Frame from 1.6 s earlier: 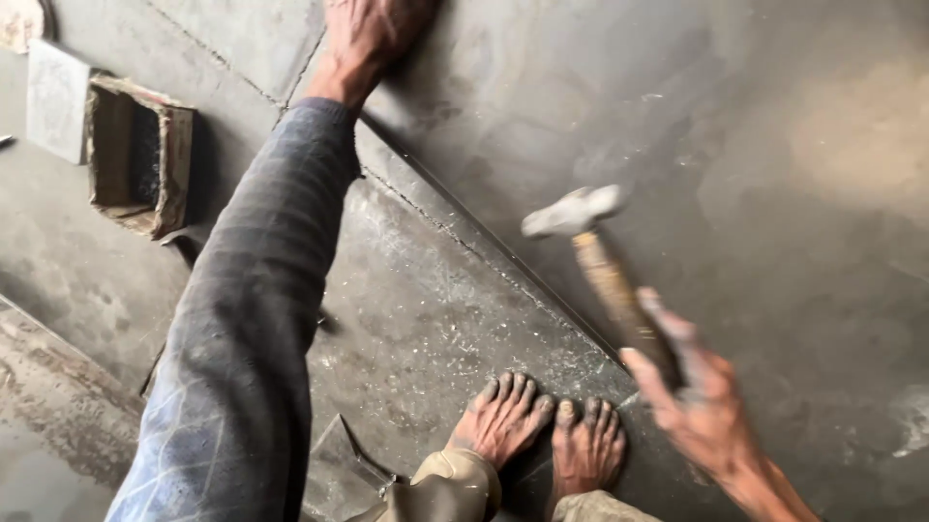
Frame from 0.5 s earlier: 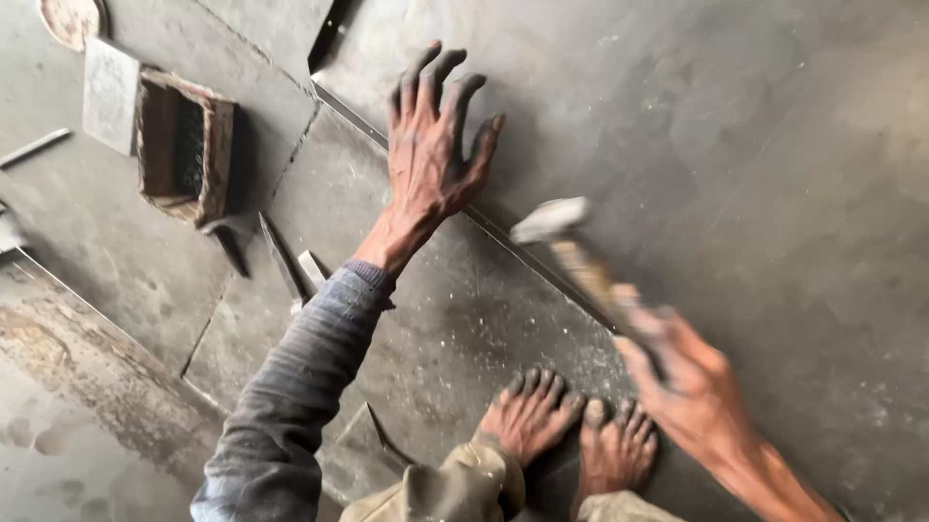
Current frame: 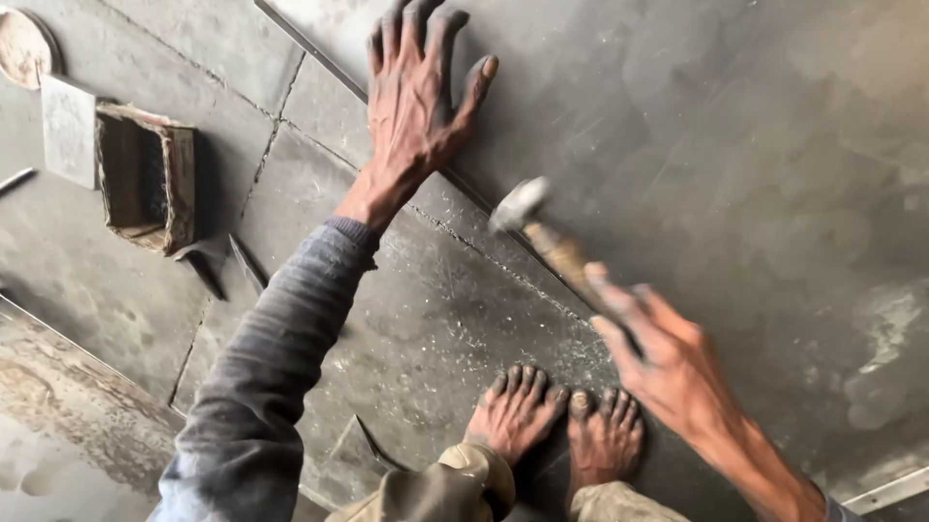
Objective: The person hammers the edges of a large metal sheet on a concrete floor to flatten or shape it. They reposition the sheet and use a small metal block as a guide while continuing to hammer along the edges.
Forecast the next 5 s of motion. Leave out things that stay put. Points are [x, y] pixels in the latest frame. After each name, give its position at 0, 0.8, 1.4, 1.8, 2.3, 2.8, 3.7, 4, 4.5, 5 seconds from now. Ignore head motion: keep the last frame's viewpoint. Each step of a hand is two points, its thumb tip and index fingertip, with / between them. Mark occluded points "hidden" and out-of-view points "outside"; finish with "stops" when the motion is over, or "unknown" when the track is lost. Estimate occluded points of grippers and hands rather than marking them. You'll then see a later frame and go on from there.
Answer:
ball-peen hammer with wooden handle: [559, 258] [735, 361] [794, 386] [712, 274] [703, 321] [829, 356] [877, 405] [764, 362] [810, 411] [814, 399]
large metal sheet with folded edges: [682, 174] [682, 174] [833, 193] [867, 203] stops
left hand: [491, 66]/[460, 17] [529, 79]/[521, 44] [549, 221]/[558, 198] [567, 199]/[607, 65] [566, 189]/[614, 54] [575, 207]/[616, 69] [593, 268]/[646, 172] [588, 236]/[653, 187] [597, 262]/[649, 228] [592, 251]/[644, 227]
right hand: [629, 319]/[637, 271] [750, 439]/[770, 394] [812, 459]/[848, 399] [729, 370]/[756, 323] [735, 400]/[750, 355] [790, 424]/[816, 379] [855, 472]/[915, 417] [781, 436]/[804, 384] [832, 504]/[864, 455] [820, 486]/[848, 434]

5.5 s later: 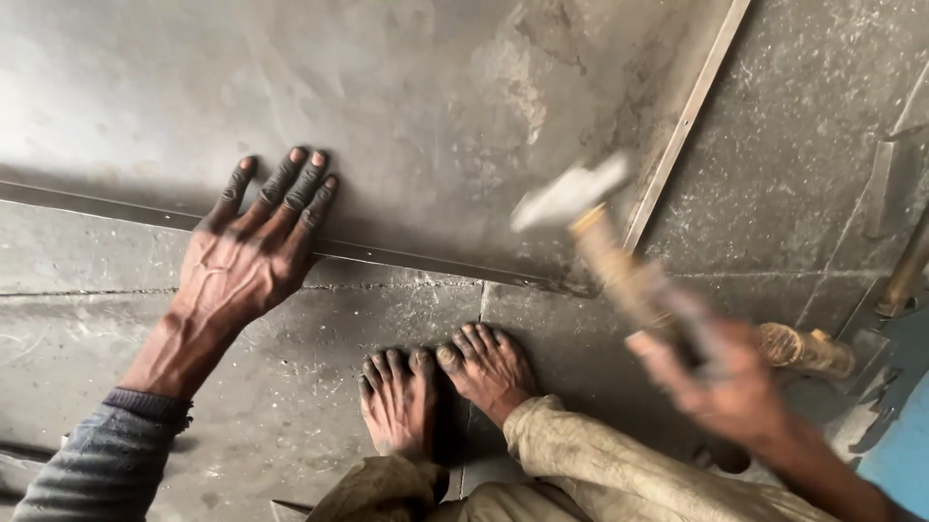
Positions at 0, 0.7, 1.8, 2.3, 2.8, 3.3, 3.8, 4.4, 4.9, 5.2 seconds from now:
ball-peen hammer with wooden handle: [617, 273] [691, 292] [653, 324] [677, 257] [695, 205] [500, 230] [537, 181] [557, 21] [576, 35] [544, 144]
large metal sheet with folded edges: [348, 101] [348, 101] [349, 66] outside outside outside outside outside outside outside
left hand: [310, 233]/[329, 177] [311, 225]/[332, 168] [309, 260]/[299, 195] [330, 243]/[328, 207] [309, 210]/[295, 166] [401, 125]/[387, 119] [362, 249]/[365, 229] [351, 308]/[355, 288] [355, 304]/[354, 286] [370, 249]/[362, 233]
right hand: [639, 336]/[639, 275] [691, 356]/[707, 289] [551, 346]/[529, 313] unknown

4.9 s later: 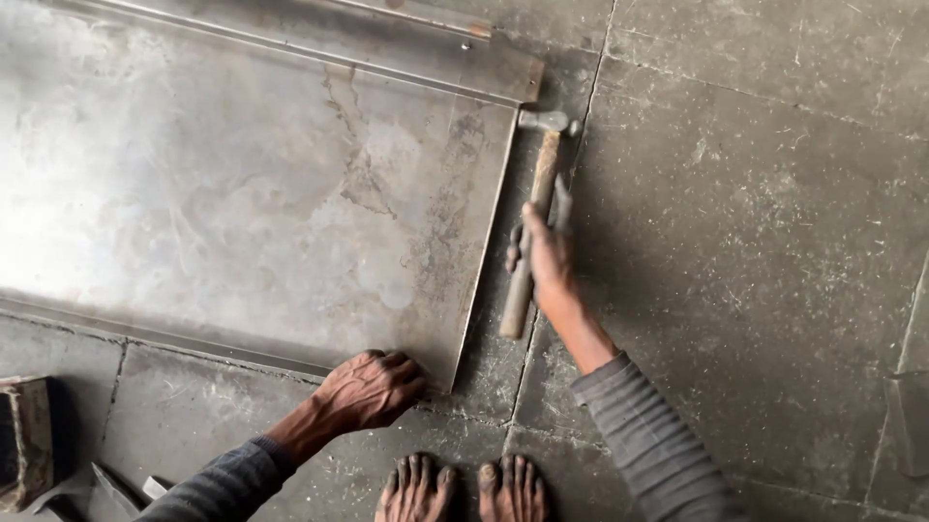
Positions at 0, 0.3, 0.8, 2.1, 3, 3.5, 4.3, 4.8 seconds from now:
ball-peen hammer with wooden handle: [539, 203] [527, 254] [523, 367] hidden hidden hidden [658, 497] [641, 447]
large metal sheet with folded edges: [247, 188] [243, 167] [248, 154] [312, 192] outside [423, 104] [359, 106] [239, 153]
left hand: [415, 393]/[417, 383] [432, 353]/[428, 344] [452, 296]/[438, 292] [406, 294]/[399, 268] [154, 288]/[170, 257] [280, 233]/[303, 207] [312, 311]/[314, 259] [360, 352]/[337, 322]
right hand: [540, 203]/[565, 176] [526, 251]/[550, 219] [510, 383]/[530, 341] [482, 329]/[481, 318] [416, 162]/[441, 131] [473, 379]/[487, 335] [685, 281]/[695, 273] [619, 499]/[642, 460]

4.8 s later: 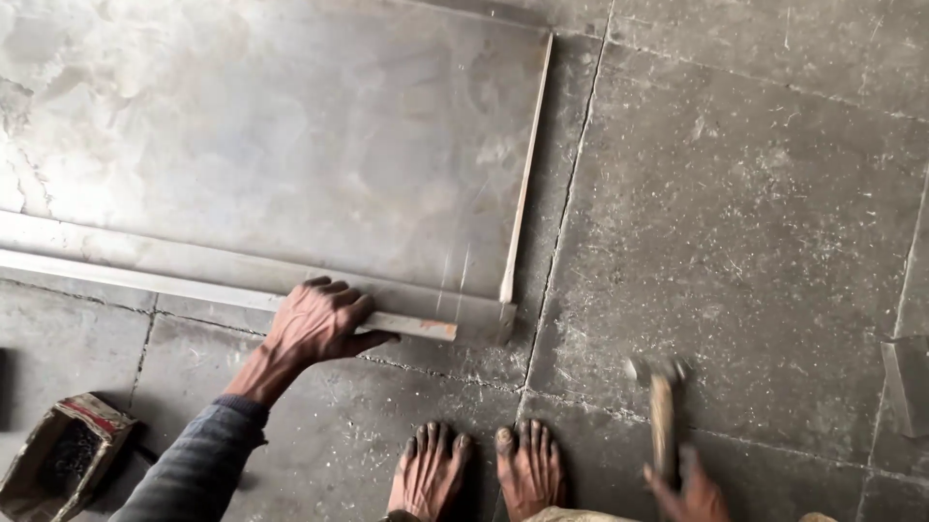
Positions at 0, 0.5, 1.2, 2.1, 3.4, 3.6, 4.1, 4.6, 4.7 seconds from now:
ball-peen hammer with wooden handle: [663, 421] [663, 392] [662, 343] [662, 343] [540, 339] [536, 339] [554, 320] [565, 316] [535, 320]
large metal sheet with folded edges: [261, 152] [302, 148] [352, 143] [354, 162] stops
small rectangular metal block with hole: [909, 389] [909, 389] [856, 311] [433, 157] [466, 236] [477, 237] [474, 231] [471, 238] [466, 237]

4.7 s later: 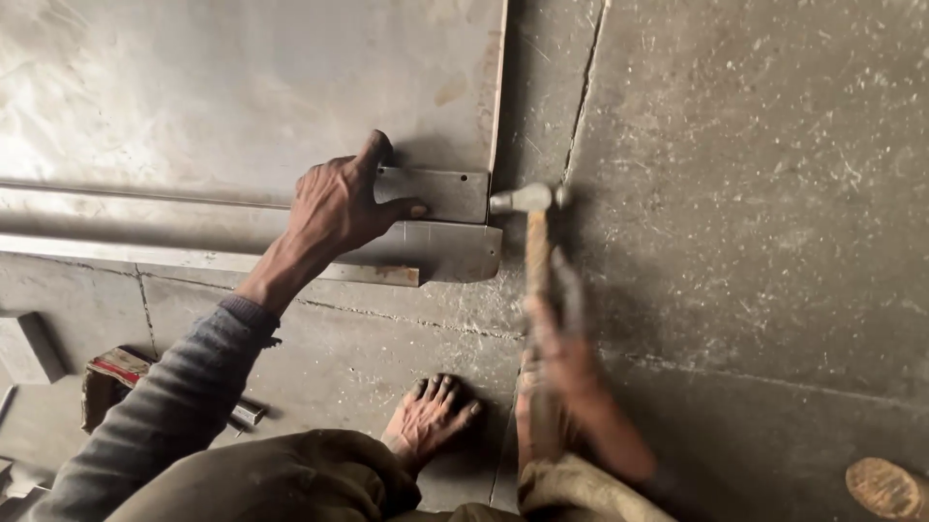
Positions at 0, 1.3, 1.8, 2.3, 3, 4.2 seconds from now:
ball-peen hammer with wooden handle: [539, 290] [589, 244] [582, 263] [541, 282] [522, 283] [563, 276]
small rectangular metal block with hole: [433, 194] [437, 151] [437, 154] [433, 149] [422, 169] [428, 146]
left hand: [424, 209]/[388, 152] [428, 187]/[439, 114] [419, 186]/[437, 117] [426, 185]/[441, 117] [407, 200]/[430, 135] [412, 176]/[431, 106]
right hand: [538, 303]/[561, 259] [561, 261]/[601, 225] [538, 285]/[562, 254] [525, 290]/[523, 285] [515, 286]/[559, 241] [549, 265]/[584, 229]

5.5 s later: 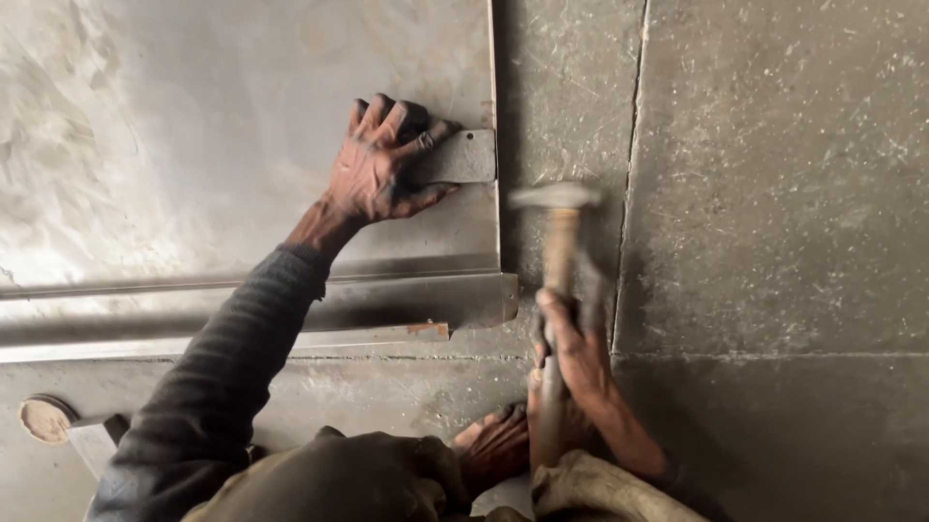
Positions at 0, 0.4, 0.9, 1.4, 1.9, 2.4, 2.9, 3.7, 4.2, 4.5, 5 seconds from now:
ball-peen hammer with wooden handle: [556, 297] [604, 270] [574, 245] [565, 197] [561, 151] [562, 66] [568, 206] [574, 295] [624, 313] [639, 279] [584, 202]
small rectangular metal block with hole: [450, 157] [477, 201] [463, 147] [457, 143] [459, 146] [454, 153] [415, 86] [404, 89] [387, 19] [417, 37] [423, 130]
left hand: [444, 201]/[450, 134] [461, 228]/[470, 162] [449, 190]/[454, 114] [448, 182]/[445, 105] [449, 184]/[444, 107] [442, 190]/[440, 114] [431, 150]/[404, 79] [424, 161]/[399, 110] [457, 111]/[437, 68] [411, 85]/[379, 17] [409, 167]/[395, 98]
right hand: [548, 297]/[576, 245] [587, 275]/[616, 221] [573, 245]/[619, 193] [561, 190]/[606, 137] [564, 135]/[605, 81] [547, 45]/outside [549, 200]/[586, 143] [568, 296]/[586, 244] [625, 308]/[638, 265] [630, 268]/[645, 218] [559, 205]/[591, 149]

